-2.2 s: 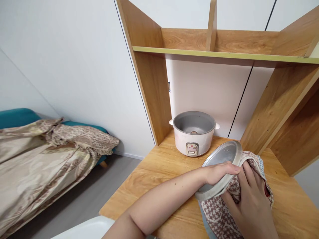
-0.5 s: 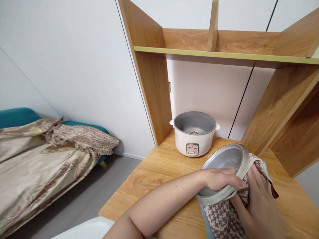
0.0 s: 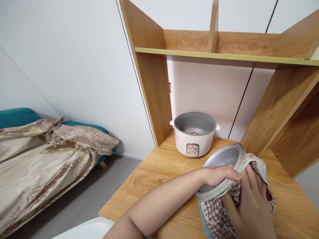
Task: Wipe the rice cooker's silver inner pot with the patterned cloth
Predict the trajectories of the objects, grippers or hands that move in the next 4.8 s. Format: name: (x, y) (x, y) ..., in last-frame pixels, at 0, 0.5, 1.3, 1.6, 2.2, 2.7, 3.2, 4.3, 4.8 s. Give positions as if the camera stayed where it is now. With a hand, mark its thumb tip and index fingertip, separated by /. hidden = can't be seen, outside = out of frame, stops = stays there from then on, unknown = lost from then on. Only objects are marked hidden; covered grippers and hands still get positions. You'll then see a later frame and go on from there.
left hand: (240, 178)/(233, 184) (241, 177)/(236, 186) (243, 180)/(234, 185) (239, 172)/(239, 184) (239, 173)/(240, 185) (246, 185)/(233, 189) (245, 183)/(231, 186) (245, 183)/(233, 188) (245, 182)/(236, 187)
right hand: (225, 189)/(238, 167) (227, 188)/(238, 168) (228, 188)/(240, 166) (225, 187)/(235, 170) (226, 186)/(236, 167) (232, 187)/(240, 164) stops

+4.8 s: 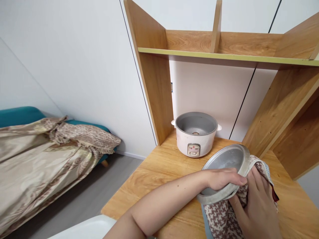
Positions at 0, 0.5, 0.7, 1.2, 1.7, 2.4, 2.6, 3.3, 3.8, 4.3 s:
left hand: (246, 183)/(237, 188) (246, 182)/(239, 188) (246, 182)/(235, 188) (247, 183)/(233, 187) (247, 183)/(234, 187) (250, 197)/(231, 193) (252, 199)/(232, 195) (248, 188)/(232, 190) (247, 184)/(235, 187) (246, 183)/(235, 186)
right hand: (232, 189)/(243, 167) (232, 189)/(242, 166) (232, 189)/(241, 167) (231, 187)/(241, 166) (231, 187)/(241, 165) (238, 185)/(242, 162) (239, 185)/(243, 161) (234, 189)/(242, 166) (230, 189)/(243, 166) (230, 189)/(244, 165)

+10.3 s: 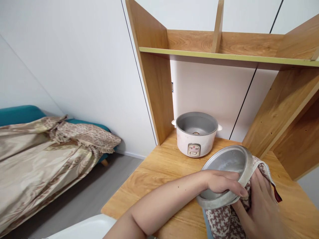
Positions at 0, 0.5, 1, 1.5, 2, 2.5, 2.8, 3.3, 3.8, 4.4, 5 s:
left hand: (249, 200)/(231, 193) (248, 207)/(229, 197) (250, 206)/(228, 195) (250, 207)/(229, 196) (248, 205)/(229, 195) (251, 207)/(229, 196) (252, 207)/(230, 197) (252, 207)/(230, 196) (250, 204)/(232, 198) (249, 204)/(230, 196) (251, 205)/(230, 196)
right hand: (232, 193)/(243, 168) (237, 189)/(243, 163) stops

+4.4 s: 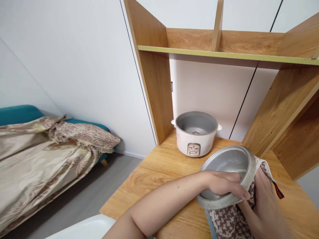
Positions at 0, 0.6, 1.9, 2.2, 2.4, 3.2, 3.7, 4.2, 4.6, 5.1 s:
silver inner pot: (227, 177) (227, 177) (225, 175) (226, 177) (226, 178) (222, 180) (232, 178) (233, 178) (236, 179) (236, 179)
brown and white patterned cloth: (242, 204) (242, 205) (238, 201) (240, 203) (241, 204) (237, 205) (248, 202) (249, 202) (250, 205) (251, 205)
left hand: (249, 203)/(230, 195) (251, 205)/(229, 196) (245, 193)/(230, 188) unknown
right hand: (238, 189)/(245, 164) (237, 190)/(244, 164) (225, 193)/(241, 168) (228, 194)/(242, 170) (230, 195)/(242, 170) (229, 196)/(243, 169) (232, 194)/(250, 169) (231, 194)/(250, 168) (239, 196)/(252, 172) (235, 196)/(248, 173)

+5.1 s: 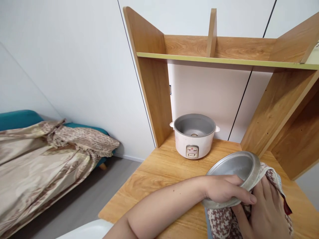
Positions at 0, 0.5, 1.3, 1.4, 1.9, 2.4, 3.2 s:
silver inner pot: (233, 181) (231, 179) (234, 182) (234, 182) (232, 180) (228, 176) (235, 188)
brown and white patterned cloth: (248, 206) (246, 205) (249, 209) (250, 210) (247, 207) (241, 200) (266, 201)
left hand: (259, 205)/(251, 208) (253, 194)/(250, 199) (253, 217)/(245, 214) (253, 220)/(245, 216) (253, 213)/(239, 207) (248, 192)/(244, 195) outside/(243, 227)
right hand: (233, 198)/(245, 174) (228, 196)/(247, 175) (241, 197)/(253, 174) (241, 199)/(252, 175) (235, 198)/(248, 175) (222, 193)/(242, 174) (244, 196)/(250, 172)

